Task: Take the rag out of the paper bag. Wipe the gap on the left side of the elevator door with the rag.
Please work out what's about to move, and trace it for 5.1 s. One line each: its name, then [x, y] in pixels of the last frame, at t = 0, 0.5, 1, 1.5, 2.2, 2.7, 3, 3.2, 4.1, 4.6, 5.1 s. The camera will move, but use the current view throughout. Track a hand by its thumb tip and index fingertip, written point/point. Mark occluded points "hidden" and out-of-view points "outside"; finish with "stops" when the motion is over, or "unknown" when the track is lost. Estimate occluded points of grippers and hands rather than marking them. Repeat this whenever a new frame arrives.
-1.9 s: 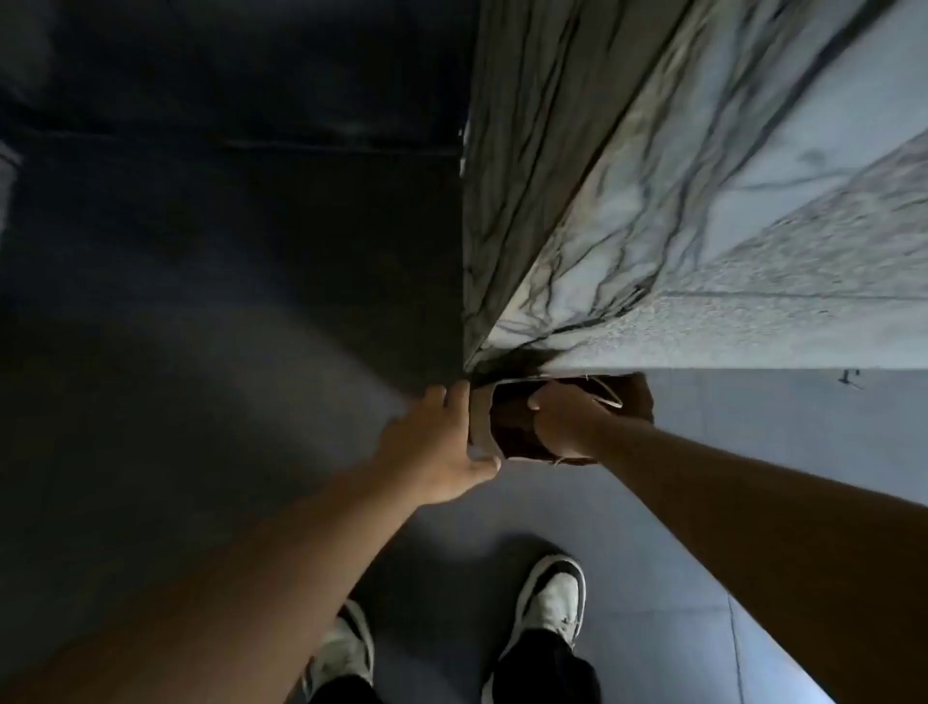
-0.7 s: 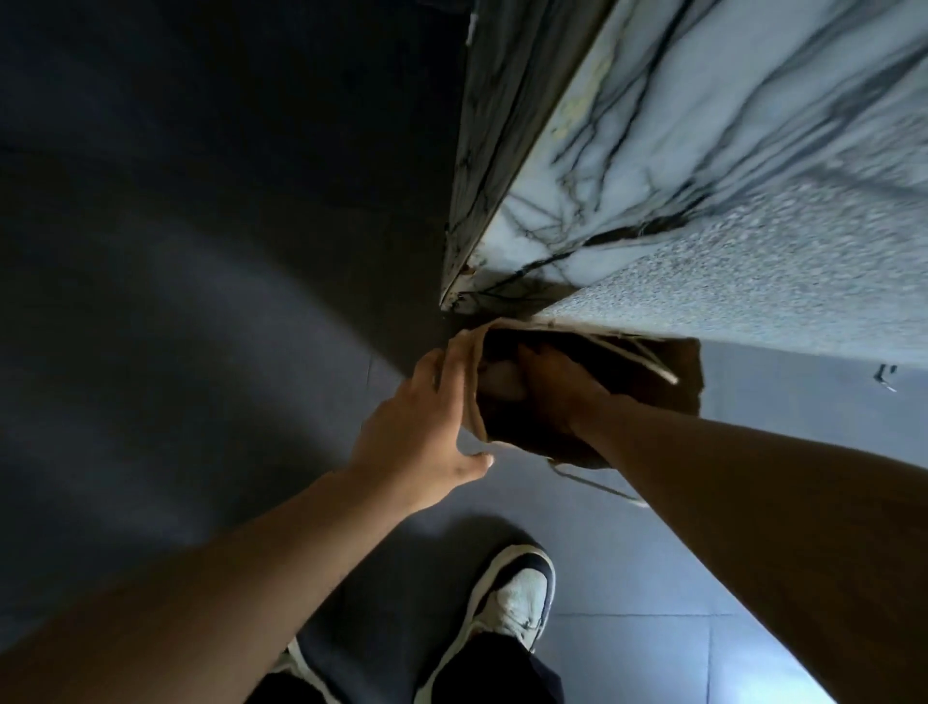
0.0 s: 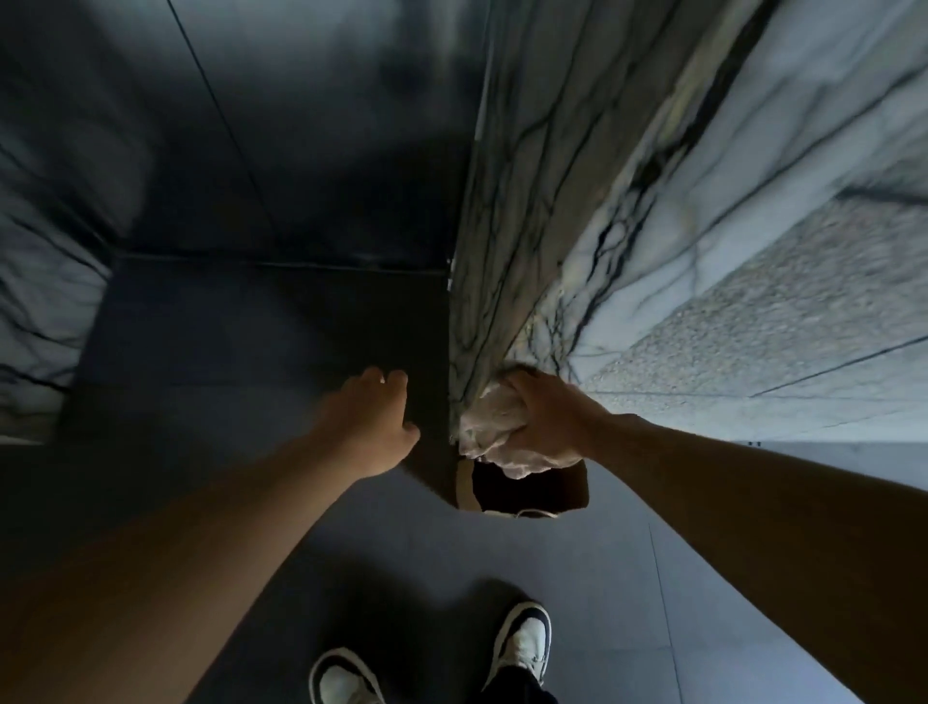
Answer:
off-white cloth rag: [500, 424] [237, 221] hidden hidden hidden hidden hidden hidden hidden hidden hidden
left hand: [417, 418]/[403, 372] [113, 189]/[83, 134] unknown
right hand: [499, 442]/[502, 383] [233, 250]/[240, 151] unknown

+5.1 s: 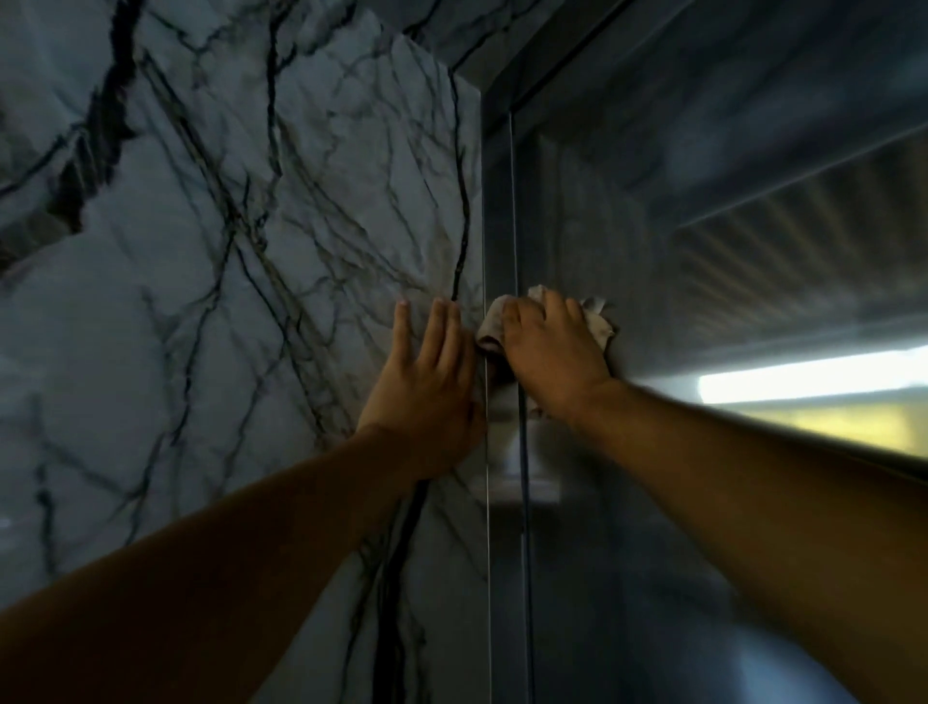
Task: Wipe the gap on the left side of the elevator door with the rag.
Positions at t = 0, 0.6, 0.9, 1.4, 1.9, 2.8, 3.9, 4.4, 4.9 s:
off-white cloth rag: [539, 327] [534, 297] [544, 355] [545, 445] [542, 516] outside outside outside outside
left hand: [488, 396]/[472, 318] [497, 399]/[477, 311] [498, 411]/[475, 332] [486, 500]/[465, 411] [515, 627]/[472, 509] outside outside outside outside
right hand: [523, 332]/[521, 304] [516, 311]/[516, 279] [524, 369]/[523, 335] [501, 481]/[523, 402] [501, 571]/[530, 480] outside outside outside outside

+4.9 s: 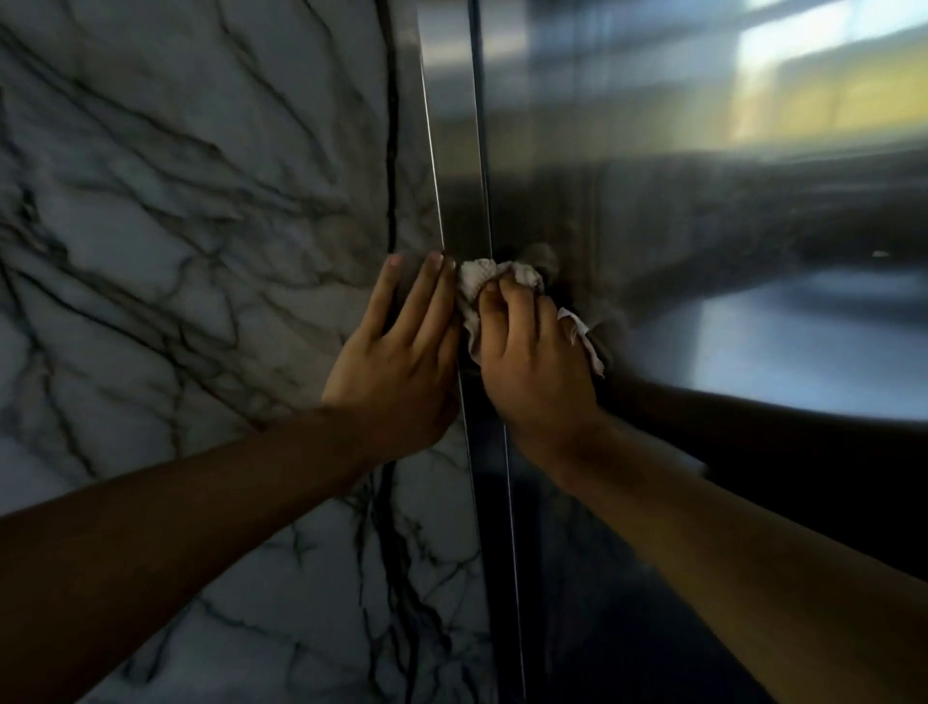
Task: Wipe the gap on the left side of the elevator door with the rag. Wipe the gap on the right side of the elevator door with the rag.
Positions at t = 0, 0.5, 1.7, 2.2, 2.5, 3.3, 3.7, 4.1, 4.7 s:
off-white cloth rag: [513, 298] [499, 416] [515, 661] outside outside [875, 612] hidden hidden hidden
left hand: [463, 378]/[453, 291] [458, 498]/[466, 410] [506, 638]/[506, 584] outside/[516, 655] outside/[528, 676] [726, 527]/[712, 451] outside unknown
right hand: [491, 312]/[503, 286] [505, 434]/[511, 405] [530, 696]/[531, 654] outside/[520, 688] outside outside/[805, 478] unknown

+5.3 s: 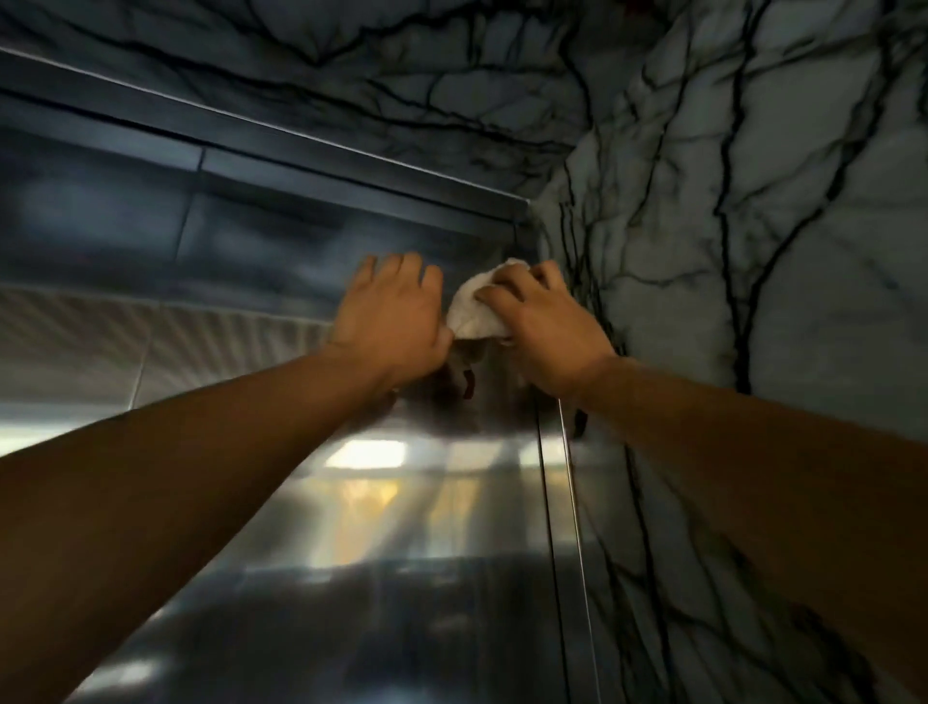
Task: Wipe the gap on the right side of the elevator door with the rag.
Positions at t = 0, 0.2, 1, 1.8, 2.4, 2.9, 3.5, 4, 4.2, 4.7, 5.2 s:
off-white cloth rag: [483, 306] [491, 276] [490, 222] [490, 223] [498, 247] [499, 251] [496, 257] [493, 266] [496, 280] [503, 319] [507, 386]
left hand: [440, 327]/[423, 291] [461, 298]/[440, 245] [505, 281]/[470, 228] [512, 286]/[473, 231] [509, 297]/[481, 242] [492, 296]/[489, 258] [480, 286]/[470, 246] [487, 300]/[474, 260] [491, 314]/[475, 268] [490, 361]/[462, 310] [485, 429]/[456, 370]
right hand: [503, 336]/[483, 287] [511, 309]/[498, 255] [510, 235]/[509, 220] [505, 247]/[507, 225] [495, 275]/[502, 261] [503, 289]/[482, 232] [489, 289]/[484, 244] [500, 300]/[488, 251] [501, 312]/[491, 261] [499, 362]/[498, 301] [501, 423]/[504, 365]

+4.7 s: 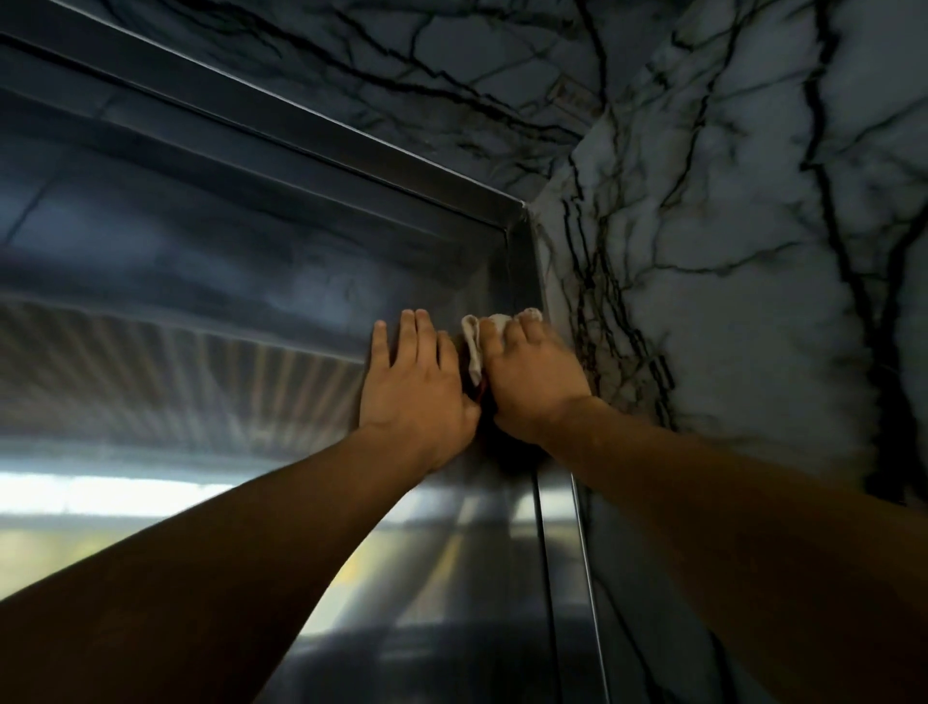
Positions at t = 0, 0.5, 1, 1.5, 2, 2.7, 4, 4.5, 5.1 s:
off-white cloth rag: [493, 335] [498, 421] [509, 519] outside outside outside hidden hidden hidden
left hand: [476, 388]/[442, 322] [466, 481]/[429, 398] [469, 595]/[424, 492] outside/[466, 703] outside outside unknown
right hand: [486, 391]/[488, 313] [488, 473]/[495, 393] [491, 584]/[502, 487] outside/[518, 694] outside outside unknown

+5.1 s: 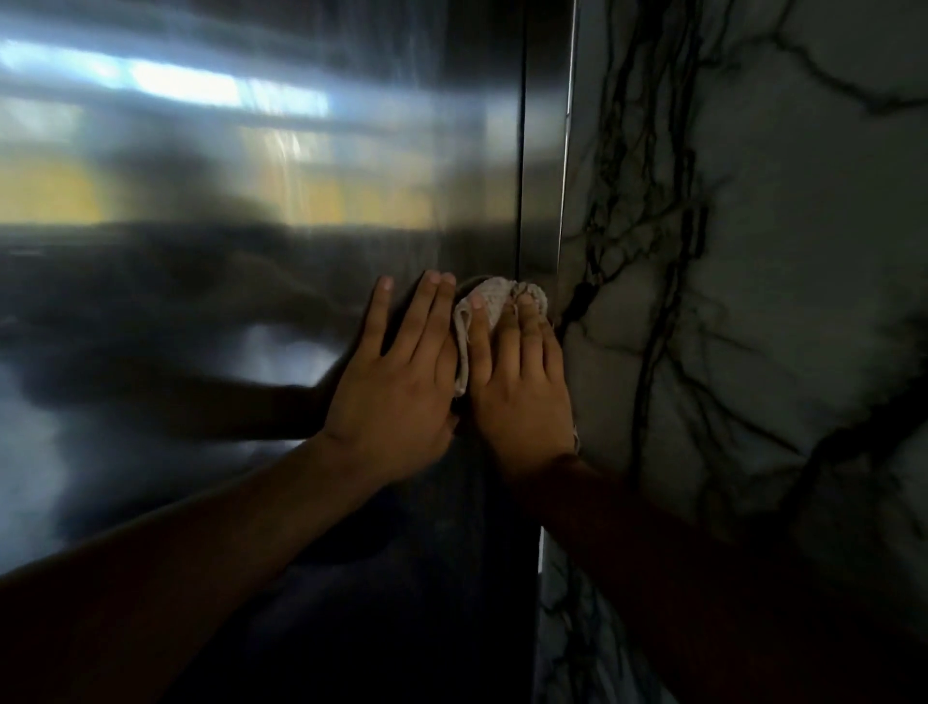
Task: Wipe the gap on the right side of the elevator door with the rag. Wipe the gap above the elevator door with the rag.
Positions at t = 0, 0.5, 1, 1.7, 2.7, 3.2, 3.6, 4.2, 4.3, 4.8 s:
off-white cloth rag: [493, 312] [495, 423] [483, 584] outside [482, 522] outside hidden hidden hidden hidden
left hand: [460, 404]/[463, 295] [476, 504]/[470, 417] [428, 673]/[453, 584] outside [325, 527]/[387, 390] outside unknown
right hand: [484, 348]/[485, 300] [477, 461]/[483, 418] [488, 617]/[489, 572] outside [501, 457]/[486, 428] outside unknown

